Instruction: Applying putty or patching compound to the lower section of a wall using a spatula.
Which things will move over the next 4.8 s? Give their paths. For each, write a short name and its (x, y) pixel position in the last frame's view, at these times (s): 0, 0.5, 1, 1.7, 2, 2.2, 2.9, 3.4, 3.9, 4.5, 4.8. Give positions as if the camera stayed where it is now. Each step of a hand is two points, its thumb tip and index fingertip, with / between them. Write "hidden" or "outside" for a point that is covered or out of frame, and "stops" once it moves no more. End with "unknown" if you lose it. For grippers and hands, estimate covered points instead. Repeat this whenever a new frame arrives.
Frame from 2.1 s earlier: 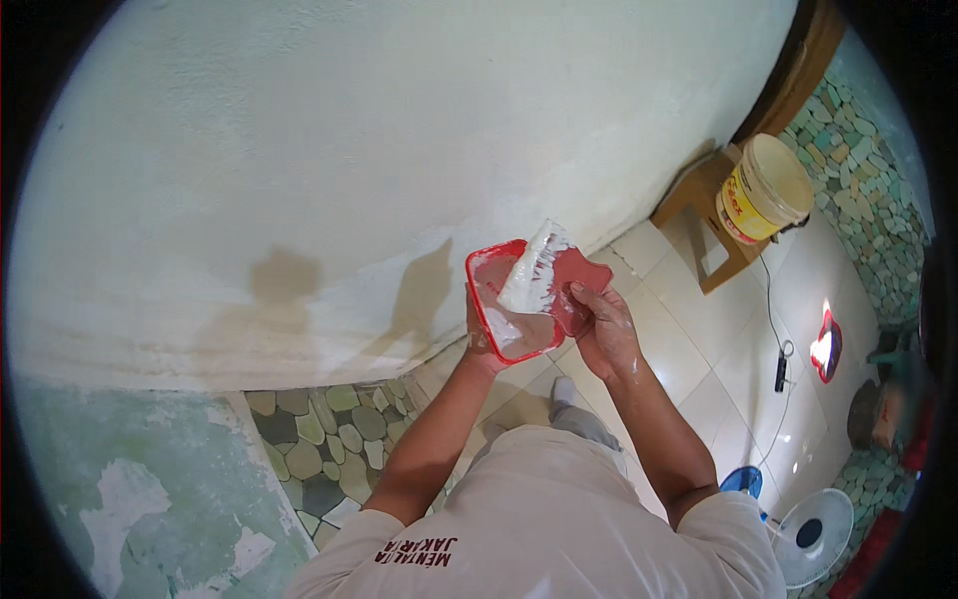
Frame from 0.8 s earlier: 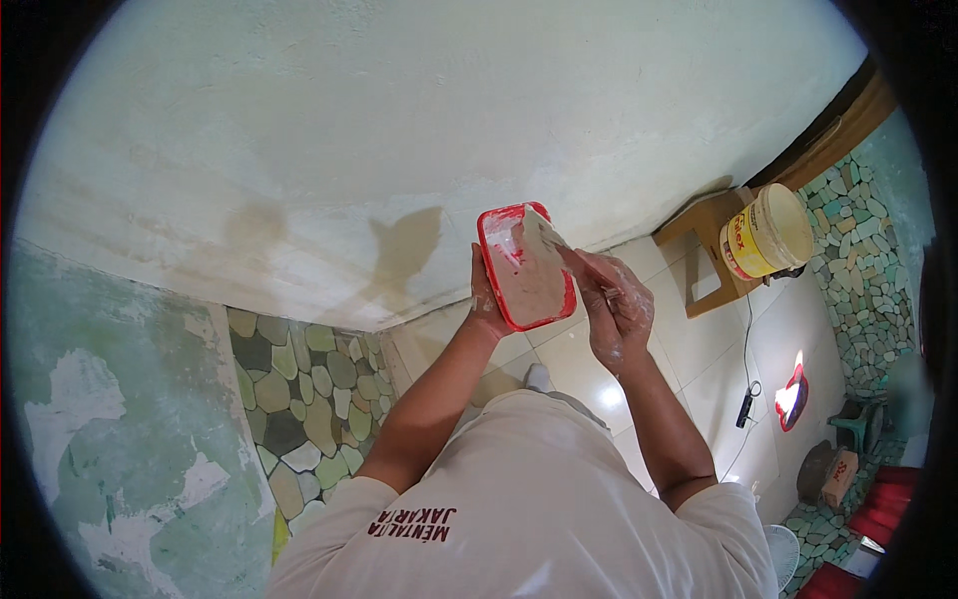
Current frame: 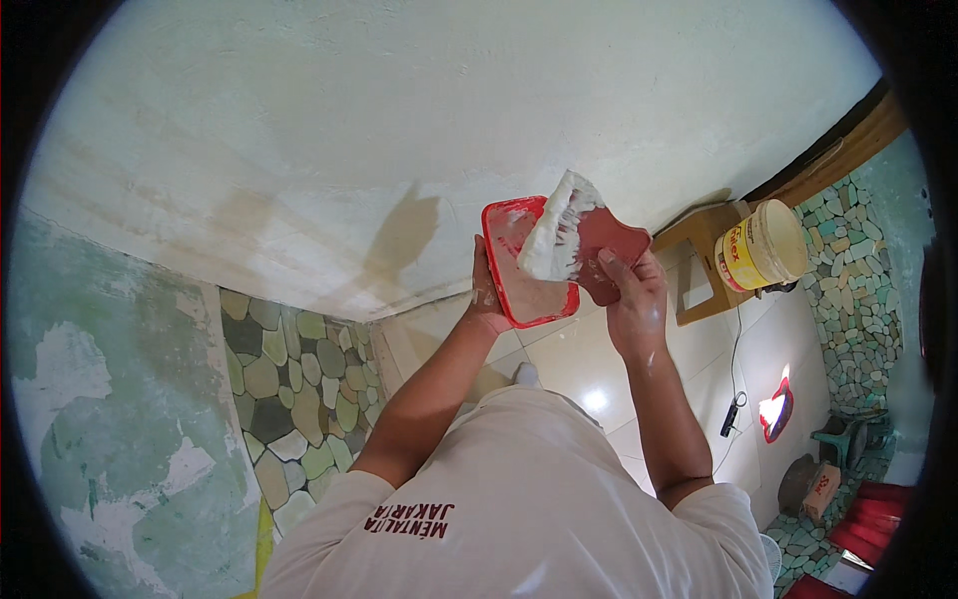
red plastic putty container: (527, 265) (538, 268) (542, 266) (521, 269) (490, 281) (462, 293) (439, 309) (424, 331) (416, 337) (393, 359) (386, 366)
red putty spatula: (584, 240) (570, 245) (566, 251) (602, 241) (596, 228) (572, 213) (533, 194) (534, 185) (532, 199) (511, 168) (555, 200)
left hand: (472, 225)/(550, 215) (497, 234)/(551, 232) (491, 232)/(553, 228) (507, 248)/(535, 242) (473, 263)/(505, 252) (448, 278)/(488, 269) (416, 287)/(471, 277) (398, 311)/(453, 295) (394, 316)/(447, 299) (370, 340)/(425, 322) (364, 346)/(419, 326)
right hand: (607, 250)/(602, 232) (587, 268)/(581, 249) (571, 272)/(566, 259) (619, 252)/(618, 236) (605, 237)/(608, 228) (569, 216)/(572, 211) (538, 199)/(534, 192) (527, 188)/(534, 182) (533, 207)/(533, 196) (503, 182)/(512, 169) (552, 205)/(560, 196)

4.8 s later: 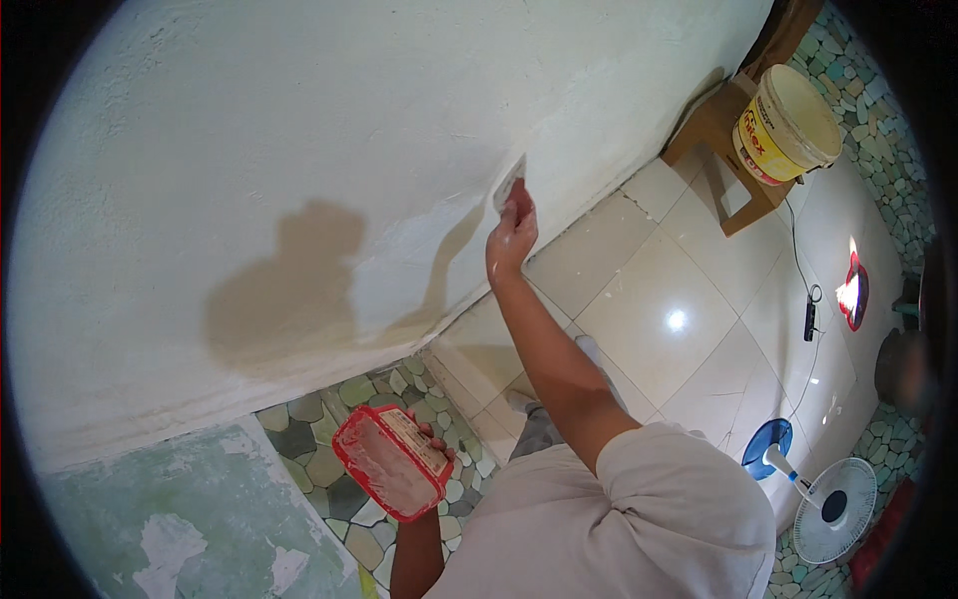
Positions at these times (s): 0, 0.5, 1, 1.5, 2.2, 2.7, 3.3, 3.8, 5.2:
red plastic putty container: (392, 463) (392, 459) (386, 471) (377, 478) (369, 489) (373, 489) (372, 487) (369, 496) (358, 458)
red putty spatula: (513, 193) (414, 216) (481, 197) (364, 265) (390, 215) (504, 155) (452, 241) (379, 251) (326, 390)
left hand: (367, 451)/(411, 412) (367, 449)/(410, 409) (363, 456)/(404, 422) (354, 461)/(390, 432) (349, 482)/(381, 443) (349, 481)/(383, 443) (351, 479)/(385, 440) (349, 490)/(380, 450) (336, 457)/(356, 427)
right hand: (512, 201)/(518, 185) (415, 241)/(419, 218) (472, 214)/(482, 194) (374, 289)/(373, 261) (387, 246)/(389, 216) (499, 167)/(509, 146) (455, 255)/(454, 233) (375, 270)/(387, 243) (347, 397)/(332, 366)

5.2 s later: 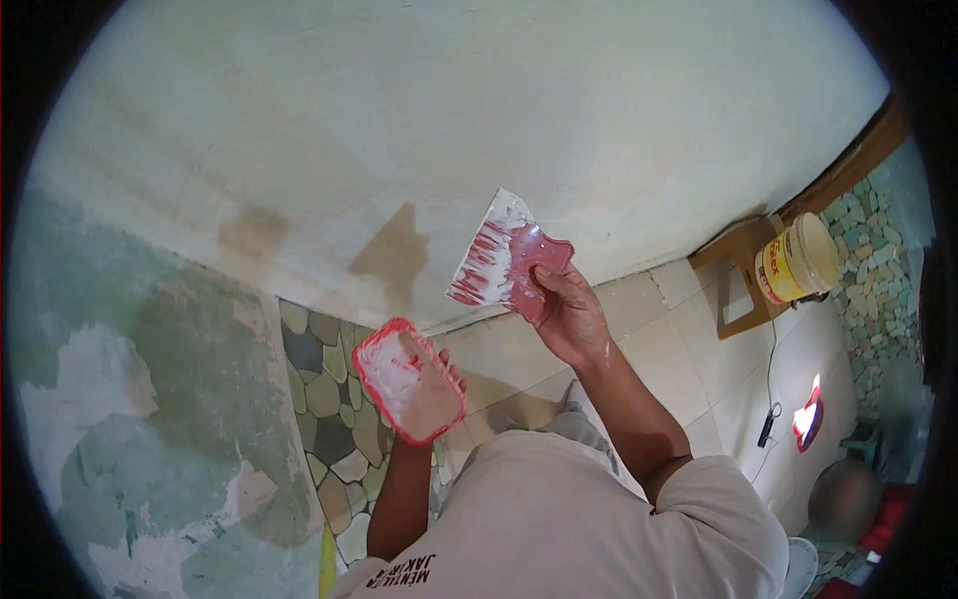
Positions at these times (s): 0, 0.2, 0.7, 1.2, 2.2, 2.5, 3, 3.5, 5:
red plastic putty container: (410, 380) (434, 354) (436, 354) (430, 357) (434, 360) (443, 357) (445, 356) (449, 352) (407, 373)
red putty spatula: (509, 259) (494, 292) (411, 355) (415, 350) (419, 363) (423, 358) (428, 358) (455, 351) (529, 187)
left hand: (381, 372)/(428, 344) (405, 349)/(442, 323) (395, 338)/(430, 312) (389, 336)/(422, 310) (383, 346)/(422, 318) (383, 337)/(429, 313) (388, 340)/(433, 317) (398, 334)/(439, 310) (389, 361)/(434, 335)
right hand: (541, 269)/(529, 241) (528, 295)/(517, 277) (428, 364)/(421, 348) (427, 351)/(428, 342) (434, 369)/(428, 355) (434, 365)/(432, 352) (439, 366)/(438, 353) (476, 342)/(467, 335) (518, 203)/(527, 196)

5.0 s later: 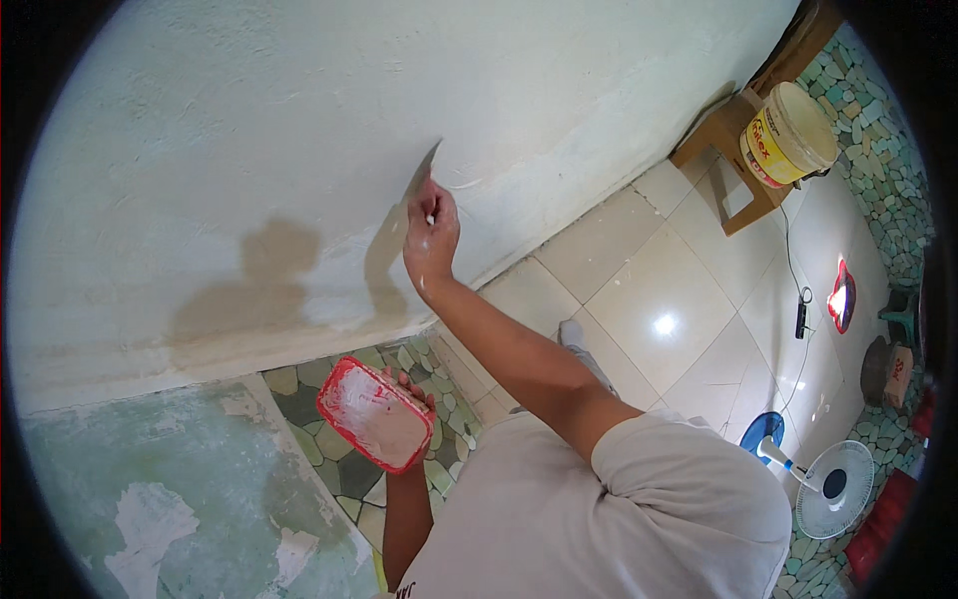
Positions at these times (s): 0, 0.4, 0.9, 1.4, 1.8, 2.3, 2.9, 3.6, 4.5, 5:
red plastic putty container: (376, 415) (381, 411) (381, 413) (384, 419) (387, 416) (391, 416) (399, 422) (409, 428) (404, 427) (389, 447)
red putty spatula: (425, 177) (504, 187) (411, 212) (443, 173) (486, 192) (424, 184) (451, 190) (482, 169) (443, 153) (514, 183)
left hand: (356, 408)/(387, 369) (360, 406)/(396, 365) (359, 407)/(394, 365) (357, 415)/(393, 369) (361, 410)/(397, 364) (365, 411)/(400, 363) (368, 419)/(404, 370) (382, 425)/(413, 375) (375, 423)/(412, 374) (360, 450)/(395, 399)
right hand: (419, 200)/(428, 186) (499, 195)/(502, 185) (419, 230)/(418, 213) (440, 191)/(449, 175) (481, 207)/(479, 189) (421, 214)/(426, 190) (440, 206)/(450, 190) (475, 191)/(486, 166) (431, 184)/(443, 148) (508, 198)/(517, 178)

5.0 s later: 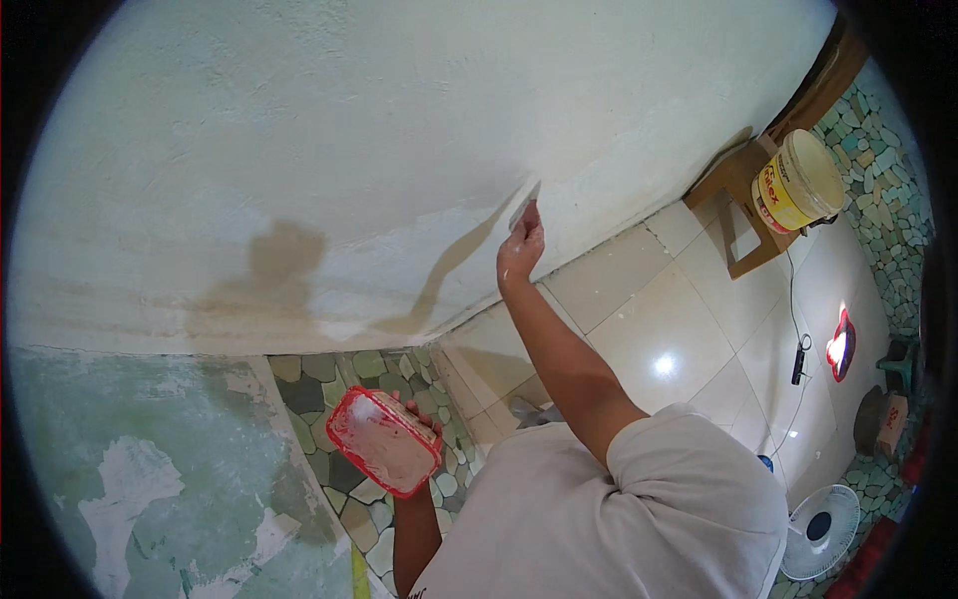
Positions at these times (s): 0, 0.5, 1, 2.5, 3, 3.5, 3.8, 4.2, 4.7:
red plastic putty container: (383, 442) (372, 450) (370, 448) (397, 393) (398, 388) (399, 391) (380, 401) (380, 399) (395, 399)
red putty spatula: (527, 208) (413, 223) (492, 195) (384, 397) (385, 396) (384, 396) (370, 403) stops
left hand: (355, 441)/(395, 396) (345, 446)/(383, 403) (343, 445)/(381, 404) (341, 401)/(374, 357) (338, 393)/(375, 352) (340, 393)/(375, 354) (333, 409)/(349, 376) (329, 415)/(355, 366) (335, 397)/(374, 355)
right hand: (520, 221)/(531, 204) (409, 247)/(426, 217) (486, 215)/(496, 192) (391, 402)/(380, 380) (392, 406)/(379, 384) (395, 404)/(381, 380) (395, 427)/(373, 402) (391, 410)/(373, 392) (386, 416)/(381, 403)

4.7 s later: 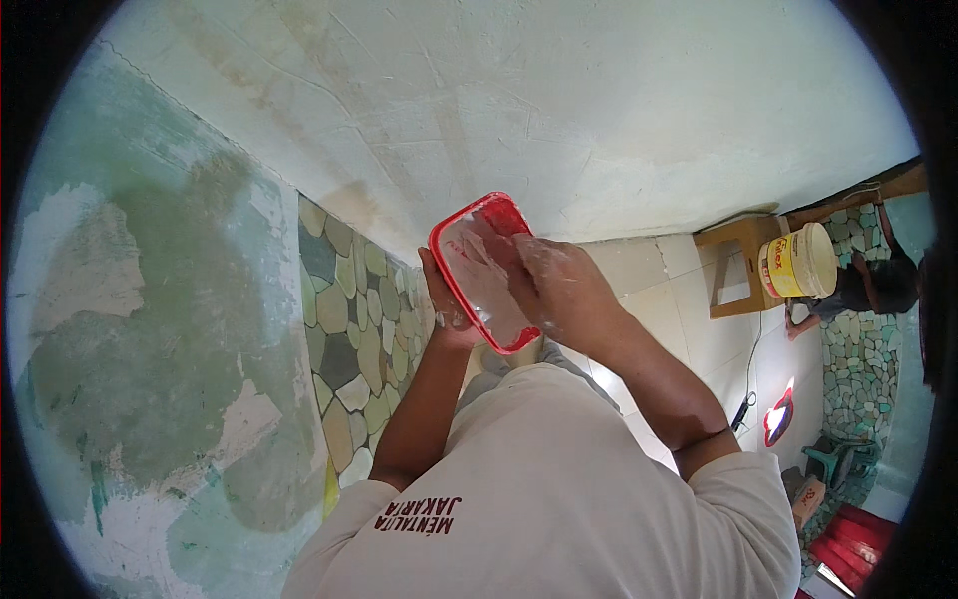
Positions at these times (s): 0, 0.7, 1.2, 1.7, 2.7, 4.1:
red plastic putty container: (488, 273) (478, 277) (481, 273) (478, 275) (500, 272) (471, 282)
red putty spatula: (500, 258) (479, 268) (471, 273) (489, 266) (543, 258) (616, 205)
left hand: (413, 249)/(481, 219) (432, 253)/(465, 228) (417, 255)/(465, 231) (419, 251)/(466, 231) (430, 248)/(491, 219) (445, 266)/(478, 244)
right hand: (519, 273)/(516, 258) (490, 287)/(480, 266) (485, 290)/(468, 258) (499, 278)/(487, 249) (568, 244)/(554, 245) (627, 214)/(627, 207)

